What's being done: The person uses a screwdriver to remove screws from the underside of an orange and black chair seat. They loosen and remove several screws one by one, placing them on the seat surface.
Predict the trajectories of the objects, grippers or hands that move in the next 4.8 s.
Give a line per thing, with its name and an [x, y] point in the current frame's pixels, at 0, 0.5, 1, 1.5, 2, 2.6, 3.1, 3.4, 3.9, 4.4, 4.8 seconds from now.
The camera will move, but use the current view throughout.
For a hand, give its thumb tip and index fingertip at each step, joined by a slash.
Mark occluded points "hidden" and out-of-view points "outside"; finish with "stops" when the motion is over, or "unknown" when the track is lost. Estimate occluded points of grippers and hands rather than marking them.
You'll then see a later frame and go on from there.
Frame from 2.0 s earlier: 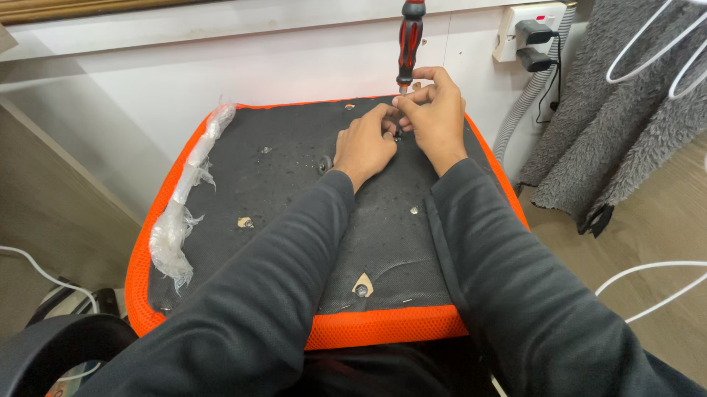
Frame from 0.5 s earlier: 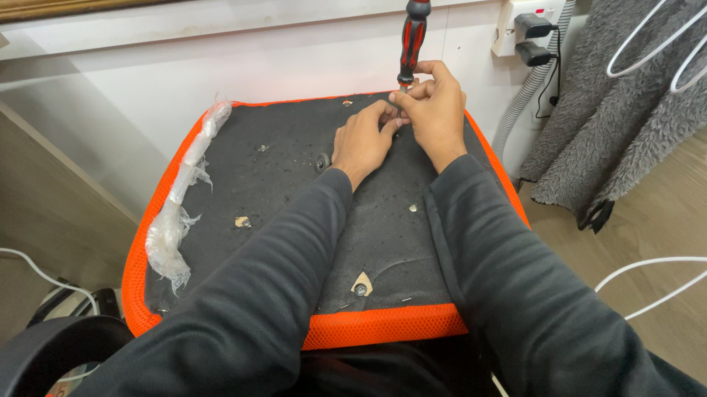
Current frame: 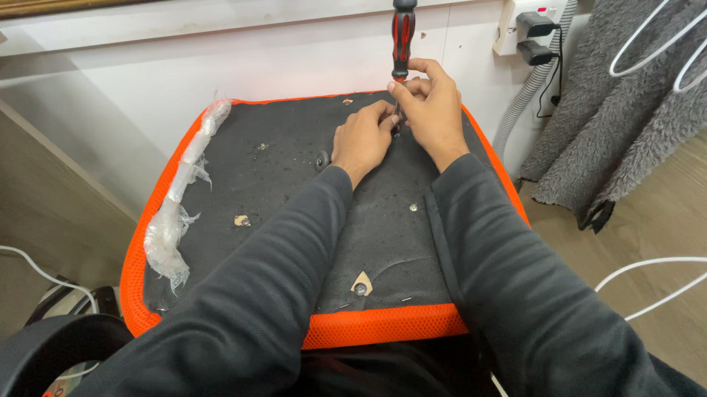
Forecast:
red and black screwdriver: [401, 62] [401, 59] [405, 60] [400, 60] [409, 58] [415, 56] [400, 57] [398, 58] [396, 59] [394, 58] [403, 57]
left hand: [394, 116]/[394, 116] [395, 116]/[394, 116] [393, 114]/[393, 119] [388, 117]/[394, 121] [381, 133]/[395, 119] [399, 124]/[395, 124] [397, 123]/[394, 127] [397, 123]/[393, 124] [394, 123]/[389, 122] [393, 123]/[391, 123] [392, 133]/[391, 124]
right hand: [393, 86]/[407, 66] [391, 76]/[406, 54] [395, 73]/[411, 49] [389, 77]/[401, 55] [390, 75]/[422, 56] [401, 67]/[423, 48] [392, 75]/[407, 54] [391, 78]/[408, 51] [394, 79]/[415, 37] [388, 79]/[400, 55] [392, 78]/[410, 63]

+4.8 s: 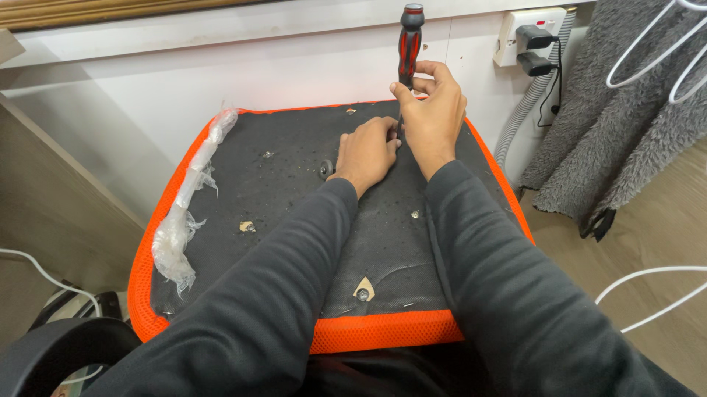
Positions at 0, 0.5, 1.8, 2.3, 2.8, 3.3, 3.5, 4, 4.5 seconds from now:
red and black screwdriver: [407, 69] [416, 69] [406, 81] [400, 84] [369, 78] [363, 85] [358, 86] [354, 93] [370, 88]
small dark screw: hidden hidden [348, 148] [282, 105] [258, 125] hidden hidden hidden hidden
left hand: [396, 143]/[394, 134] [400, 148]/[399, 117] [349, 156]/[344, 152] [288, 104]/[285, 106] [264, 128]/[260, 123] [280, 136]/[280, 128] [289, 141]/[287, 132] [222, 122]/[233, 119] [314, 125]/[316, 120]
right hand: [396, 89]/[413, 75] [402, 85]/[426, 71] [387, 90]/[411, 79] [381, 91]/[405, 82] [357, 96]/[378, 75] [344, 96]/[376, 59] [341, 96]/[369, 60] [336, 106]/[358, 72] [353, 98]/[383, 61]

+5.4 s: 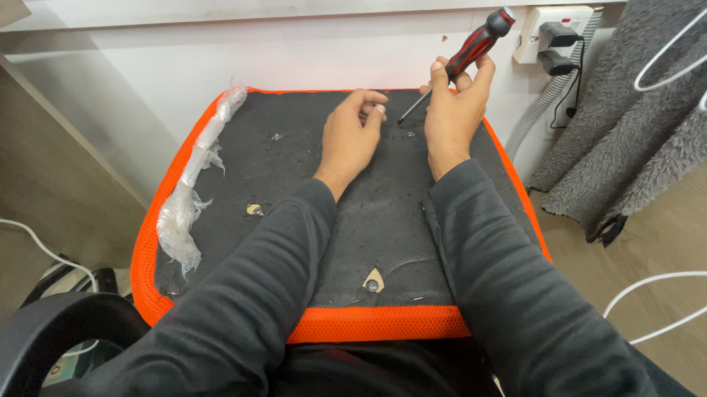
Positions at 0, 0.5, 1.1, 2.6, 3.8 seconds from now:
red and black screwdriver: [455, 66] [377, 72] [295, 79] [276, 71] [256, 65]
left hand: [378, 109]/[381, 102] [285, 129]/[286, 122] [253, 130]/[256, 119] [261, 127]/[270, 103] [266, 115]/[273, 112]
right hand: [437, 66]/[471, 48] [353, 78]/[364, 62] [273, 89]/[283, 74] [256, 89]/[269, 67] [247, 48]/outside

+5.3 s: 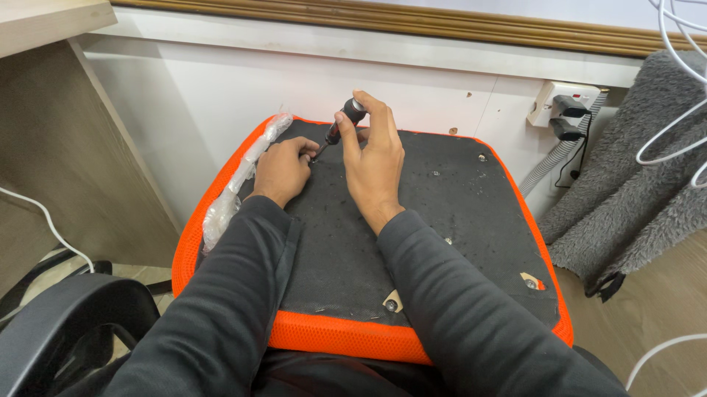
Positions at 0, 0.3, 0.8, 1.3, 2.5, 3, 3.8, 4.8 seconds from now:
red and black screwdriver: [336, 131] [337, 130] [335, 129] [337, 129] [337, 130] [336, 125] [349, 146] [347, 152]
left hand: [306, 158]/[315, 148] [321, 155]/[325, 148] [297, 165]/[309, 154] [302, 160]/[308, 154] [320, 150]/[325, 146] [322, 142]/[326, 143] [296, 158]/[303, 145] [299, 156]/[303, 152]
right hand: [340, 116]/[357, 92] [341, 116]/[359, 92] [337, 113]/[351, 88] [354, 107]/[361, 91] [350, 114]/[357, 97] [346, 118]/[360, 89] [341, 130]/[355, 120] [328, 143]/[333, 148]

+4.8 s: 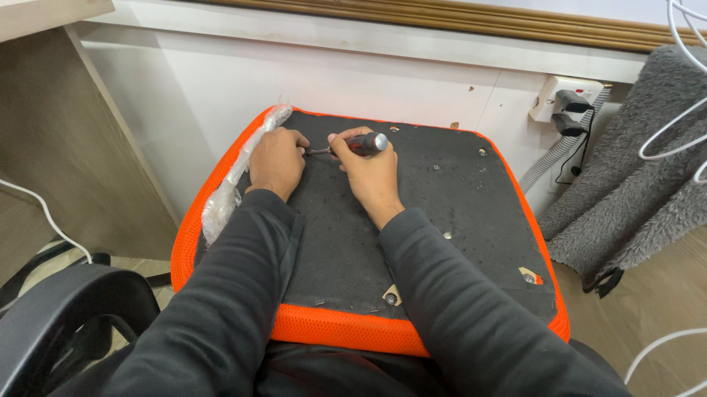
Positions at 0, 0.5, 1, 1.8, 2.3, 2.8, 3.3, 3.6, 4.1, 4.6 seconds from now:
right hand: [330, 137]/[334, 142] [329, 137]/[334, 143] [336, 135]/[341, 141] [330, 130]/[334, 138] [336, 127]/[339, 137] [327, 133]/[334, 141] [328, 134]/[334, 142] [316, 142]/[322, 144] [333, 131]/[338, 139] [330, 133]/[334, 139]

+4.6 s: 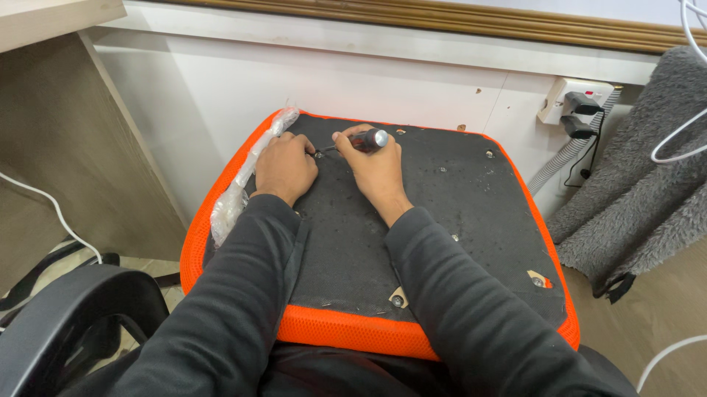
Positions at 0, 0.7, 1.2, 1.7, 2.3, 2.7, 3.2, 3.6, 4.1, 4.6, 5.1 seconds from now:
red and black screwdriver: [353, 143] [354, 143] [343, 148] [364, 142] [357, 145] [353, 146] [365, 140] [367, 138] [382, 140] [378, 140] [361, 142]
left hand: [305, 156]/[309, 153] [305, 157]/[309, 152] [306, 157]/[308, 150] [309, 157]/[312, 158] [318, 164]/[310, 163] [320, 164]/[312, 158] [318, 166]/[310, 166] [327, 166]/[314, 164] [319, 164]/[316, 165] [321, 158]/[317, 158] [312, 158]/[309, 143]
right hand: [336, 135]/[340, 142] [335, 136]/[340, 144] [325, 143]/[331, 149] [350, 129]/[353, 139] [341, 138]/[345, 144] [338, 141]/[343, 147] [349, 128]/[352, 139] [355, 125]/[356, 136] [373, 124]/[373, 134] [368, 124]/[369, 135] [343, 148]/[350, 132]

